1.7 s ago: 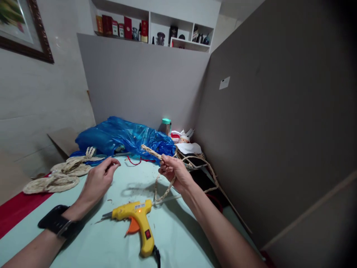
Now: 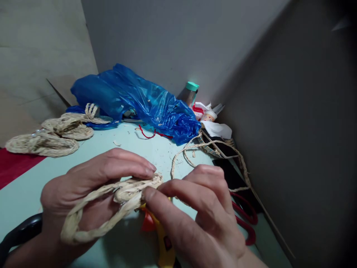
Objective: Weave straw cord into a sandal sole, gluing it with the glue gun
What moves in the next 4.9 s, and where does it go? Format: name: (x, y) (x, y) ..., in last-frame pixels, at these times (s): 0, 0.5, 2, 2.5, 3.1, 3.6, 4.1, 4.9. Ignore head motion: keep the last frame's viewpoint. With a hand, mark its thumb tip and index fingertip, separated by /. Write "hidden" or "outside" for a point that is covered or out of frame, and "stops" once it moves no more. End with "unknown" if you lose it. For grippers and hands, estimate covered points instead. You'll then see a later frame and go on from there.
partly woven straw sole with trailing cord: (120, 199) (123, 198) (134, 196) (135, 198) (135, 202) (144, 174) (150, 173) (150, 171)
left hand: (139, 190)/(152, 176) (137, 186)/(153, 174) (139, 180)/(161, 175) (140, 183)/(165, 179) (140, 186)/(164, 182) (157, 189)/(157, 154) unknown
right hand: (166, 199)/(146, 193) (158, 196)/(150, 189) (161, 193)/(157, 200) (158, 187)/(164, 197) (157, 200)/(167, 156) (162, 178)/(167, 157) (164, 187)/(168, 161) (169, 192)/(162, 182)

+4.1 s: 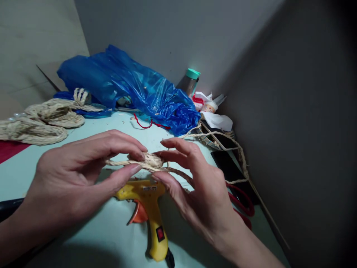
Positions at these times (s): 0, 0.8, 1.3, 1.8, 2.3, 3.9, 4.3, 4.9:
partly woven straw sole with trailing cord: (139, 161) (139, 159) (146, 166) (147, 166) (144, 164) (144, 164) (141, 161) (175, 139)
right hand: (156, 177)/(161, 147) (161, 182)/(153, 171) (163, 178)/(163, 182) (168, 181)/(162, 177) (162, 185)/(146, 179) (163, 172)/(159, 161) (164, 169)/(160, 160) (199, 161)/(195, 157)

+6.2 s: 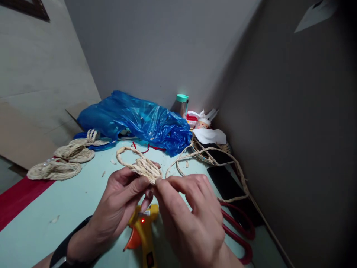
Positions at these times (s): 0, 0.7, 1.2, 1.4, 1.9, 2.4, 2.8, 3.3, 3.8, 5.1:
partly woven straw sole with trailing cord: (141, 165) (144, 170) (143, 171) (142, 171) (144, 170) (153, 166) (145, 174) (131, 175) (98, 188) (109, 173)
left hand: (158, 176)/(153, 176) (157, 172)/(151, 172) (154, 170)/(148, 174) (157, 173)/(149, 179) (159, 171)/(153, 173) (164, 181)/(163, 171) (159, 184)/(157, 177) (146, 186)/(148, 175) (121, 207)/(125, 173) (130, 184)/(127, 166)
right hand: (162, 188)/(156, 179) (162, 189)/(157, 188) (160, 185)/(158, 191) (161, 182)/(161, 191) (160, 186)/(159, 178) (167, 183)/(167, 182) (163, 194)/(164, 193) (147, 196)/(152, 193) (114, 209)/(124, 220) (144, 194)/(150, 191)

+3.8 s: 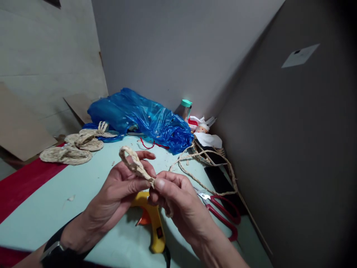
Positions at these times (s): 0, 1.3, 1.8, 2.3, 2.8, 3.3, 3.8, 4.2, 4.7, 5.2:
partly woven straw sole with trailing cord: (137, 165) (142, 156) (144, 162) (142, 163) (144, 171) (147, 183) (156, 192) (160, 198) (156, 207) (165, 217)
left hand: (155, 179)/(154, 157) (159, 165)/(154, 153) (158, 174)/(154, 160) (156, 172)/(151, 160) (153, 173)/(153, 162) (150, 174)/(153, 163) (159, 184)/(163, 181) (157, 190)/(164, 190) (152, 195)/(160, 200) (158, 204)/(167, 212)
right hand: (154, 179)/(153, 190) (169, 174)/(171, 173) (155, 178)/(160, 193) (158, 180)/(154, 174) (165, 182)/(160, 179) (165, 185)/(160, 188) (169, 190)/(166, 193) (171, 193)/(168, 194) (170, 201)/(166, 198) (176, 206)/(167, 205)

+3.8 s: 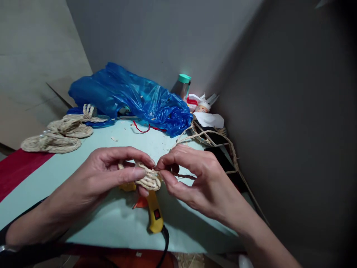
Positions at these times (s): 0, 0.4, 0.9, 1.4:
partly woven straw sole with trailing cord: (146, 177) (151, 184) (146, 195) (157, 205)
left hand: (149, 169)/(155, 165) (149, 175)/(156, 175) (143, 180)/(150, 186) (150, 190)/(159, 199)
right hand: (161, 175)/(158, 178) (163, 178)/(160, 179) (161, 188)/(157, 184) (169, 193)/(159, 192)

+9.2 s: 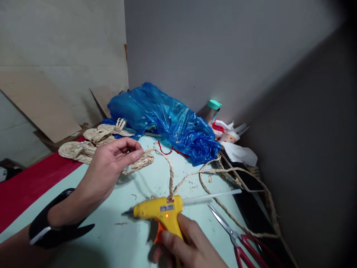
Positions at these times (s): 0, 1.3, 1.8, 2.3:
partly woven straw sole with trailing cord: (138, 162) (158, 197) (162, 193) (162, 197)
left hand: (145, 151)/(142, 151) (162, 183)/(162, 188) (165, 192)/(172, 189) (166, 203)/(169, 189)
right hand: (159, 228)/(161, 240) (171, 205)/(166, 220) (174, 202)/(169, 221) (178, 203)/(174, 220)

